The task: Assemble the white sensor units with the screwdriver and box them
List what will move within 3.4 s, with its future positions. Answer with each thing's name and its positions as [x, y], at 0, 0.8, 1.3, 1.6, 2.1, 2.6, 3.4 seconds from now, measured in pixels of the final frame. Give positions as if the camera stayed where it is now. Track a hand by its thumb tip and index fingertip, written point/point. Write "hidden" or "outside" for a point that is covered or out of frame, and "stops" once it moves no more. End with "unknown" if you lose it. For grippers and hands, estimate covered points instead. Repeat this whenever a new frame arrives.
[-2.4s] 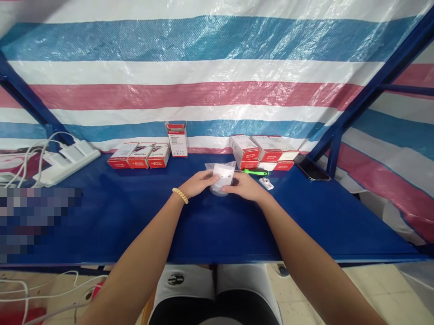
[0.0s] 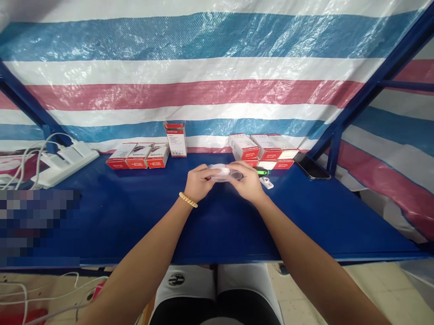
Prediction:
left hand: [220, 174]/[222, 171] [216, 164]/[213, 164] [219, 168]/[221, 167] [215, 164]/[211, 162] [217, 173]/[211, 170] [220, 173]/[213, 178] [216, 172]/[216, 170]
right hand: [225, 175]/[224, 166] [225, 171]/[224, 174] [233, 163]/[232, 171] [231, 163]/[232, 174] [225, 170]/[226, 174] [226, 172]/[229, 174] [219, 182]/[221, 166]

